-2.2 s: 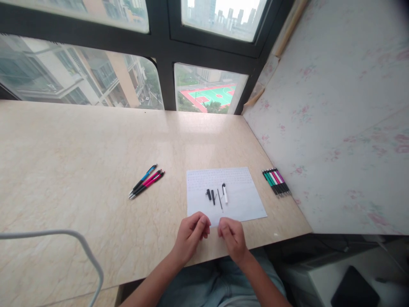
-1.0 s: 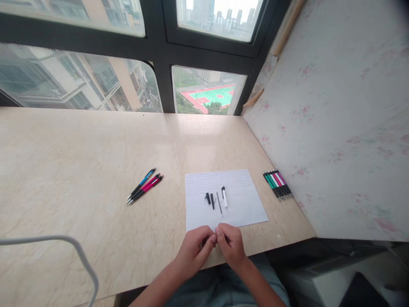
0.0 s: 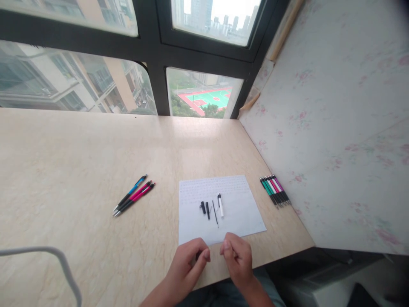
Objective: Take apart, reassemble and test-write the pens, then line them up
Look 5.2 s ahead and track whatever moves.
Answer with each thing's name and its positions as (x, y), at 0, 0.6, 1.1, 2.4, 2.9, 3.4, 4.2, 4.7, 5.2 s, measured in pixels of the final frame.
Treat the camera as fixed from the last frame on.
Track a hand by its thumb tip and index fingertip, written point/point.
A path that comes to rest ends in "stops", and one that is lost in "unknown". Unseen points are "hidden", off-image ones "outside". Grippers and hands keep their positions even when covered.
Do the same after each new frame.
left hand: (208, 253)/(207, 266) (213, 255)/(214, 263) (211, 252)/(212, 258) (211, 253)/(210, 262) (211, 253)/(210, 263) (211, 252)/(210, 262) (210, 252)/(210, 262) (212, 253)/(211, 263) (210, 252)/(213, 257)
right hand: (227, 242)/(226, 260) (225, 235)/(230, 252) (235, 228)/(239, 246) (214, 244)/(220, 261) (214, 246)/(221, 262) (226, 222)/(227, 230) (228, 211)/(229, 214) (223, 216)/(226, 217) (224, 215)/(226, 216)

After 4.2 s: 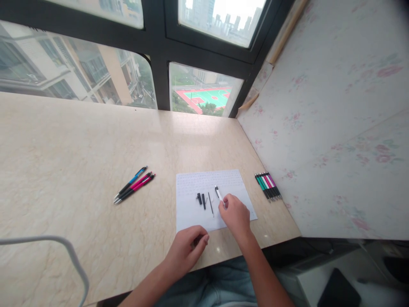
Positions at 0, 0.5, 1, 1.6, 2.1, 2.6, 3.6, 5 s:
white pen barrel with black clip: (219, 195) (216, 198) (217, 197) (192, 215) (186, 212) (185, 211) (188, 215) (183, 211)
left hand: (207, 237)/(206, 246) (208, 238)/(207, 247) (207, 236)/(209, 241) (197, 221)/(199, 218) (188, 214)/(192, 210) (191, 214)/(192, 208) (193, 216)/(195, 217) (189, 213)/(191, 217)
right hand: (223, 202)/(225, 205) (219, 207)/(222, 208) (219, 206)/(222, 207) (202, 224)/(199, 227) (215, 203)/(211, 202) (210, 212)/(205, 211) (203, 222)/(198, 224) (218, 210)/(217, 214)

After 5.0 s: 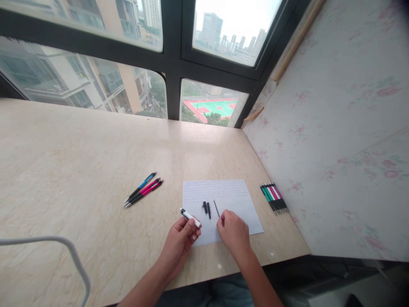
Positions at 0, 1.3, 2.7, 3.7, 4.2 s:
white pen barrel with black clip: (190, 217) (190, 218) (183, 213) (183, 213) (187, 217)
thin ink refill: (218, 211) (209, 222) (203, 218) stops
left hand: (196, 220)/(198, 224) (195, 219)/(196, 218) (188, 214)/(189, 213) (190, 215)/(189, 212) (193, 218)/(193, 215)
right hand: (224, 219)/(223, 223) (221, 224)/(218, 218) (215, 214)/(209, 207) (218, 221)/(217, 219) (213, 221)/(211, 220)

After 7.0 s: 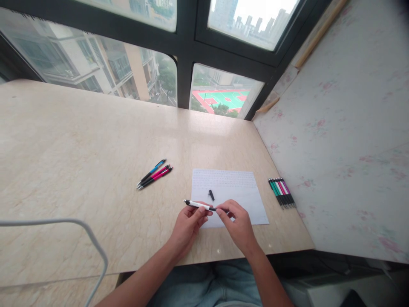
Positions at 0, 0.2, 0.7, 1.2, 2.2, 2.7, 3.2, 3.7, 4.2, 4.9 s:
left hand: (205, 208)/(206, 206) (207, 210)/(208, 208) (206, 209)/(207, 206) (206, 208)/(206, 206) (207, 210)/(208, 208) (208, 212)/(209, 209) (210, 215)/(211, 212) (207, 210)/(208, 208) (206, 208)/(206, 206) (206, 209)/(204, 203)
right hand: (219, 209)/(216, 214) (222, 207)/(219, 220) (223, 207)/(219, 218) (221, 211)/(220, 211) (224, 210)/(224, 225) (224, 209)/(223, 227) (223, 208)/(225, 229) (220, 211)/(221, 225) (217, 212)/(217, 219) (217, 212)/(213, 220)

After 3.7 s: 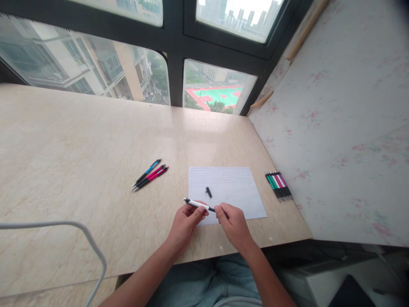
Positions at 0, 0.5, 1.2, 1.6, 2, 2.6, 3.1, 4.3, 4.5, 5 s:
black rubber pen grip: (208, 192) (208, 192) (208, 192) (208, 192) (208, 192) (208, 192) (208, 190) (213, 209) (212, 209) (208, 205)
left hand: (204, 208)/(205, 206) (203, 205)/(203, 203) (203, 206)/(201, 200) (201, 204)/(201, 204) (204, 207)/(204, 206) (203, 206)/(204, 204) (204, 206)/(204, 203) (204, 207)/(203, 204) (203, 205)/(202, 203) (200, 203)/(198, 200)
right hand: (217, 207)/(219, 221) (214, 209)/(215, 216) (214, 209)/(211, 217) (213, 212)/(210, 218) (216, 207)/(215, 225) (215, 200)/(213, 187) (210, 196)/(209, 182) (217, 211)/(214, 209) (216, 211)/(213, 207) (208, 193)/(204, 188)

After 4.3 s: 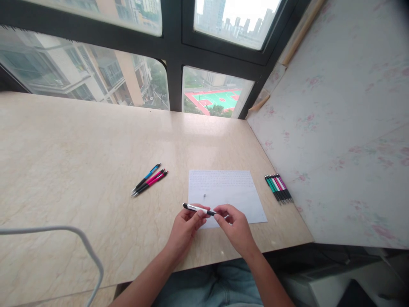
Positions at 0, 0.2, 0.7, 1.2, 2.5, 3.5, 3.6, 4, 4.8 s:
white pen barrel with black clip: (196, 209) (195, 208) (191, 206) (187, 204) (195, 210) (193, 207) (194, 208) (194, 204) (246, 193)
black rubber pen grip: (213, 214) (212, 214) (208, 210) (203, 203) (215, 213) (213, 212) (213, 214) (206, 217) (234, 206)
small silver pen tip cone: (204, 196) (204, 196) (204, 196) (218, 205) (222, 215) hidden hidden hidden (228, 213)
left hand: (204, 212)/(203, 209) (203, 211)/(202, 208) (200, 208)/(197, 205) (196, 205)/(194, 202) (206, 214)/(205, 211) (202, 211)/(201, 207) (204, 212)/(202, 208) (204, 210)/(201, 211) (201, 211)/(203, 216)
right hand: (217, 216)/(214, 214) (216, 216)/(213, 212) (208, 198)/(204, 192) (220, 206)/(219, 204) (222, 204)/(219, 204) (219, 205)/(219, 225) (218, 205)/(219, 225) (210, 219)/(207, 214) (235, 202)/(254, 185)

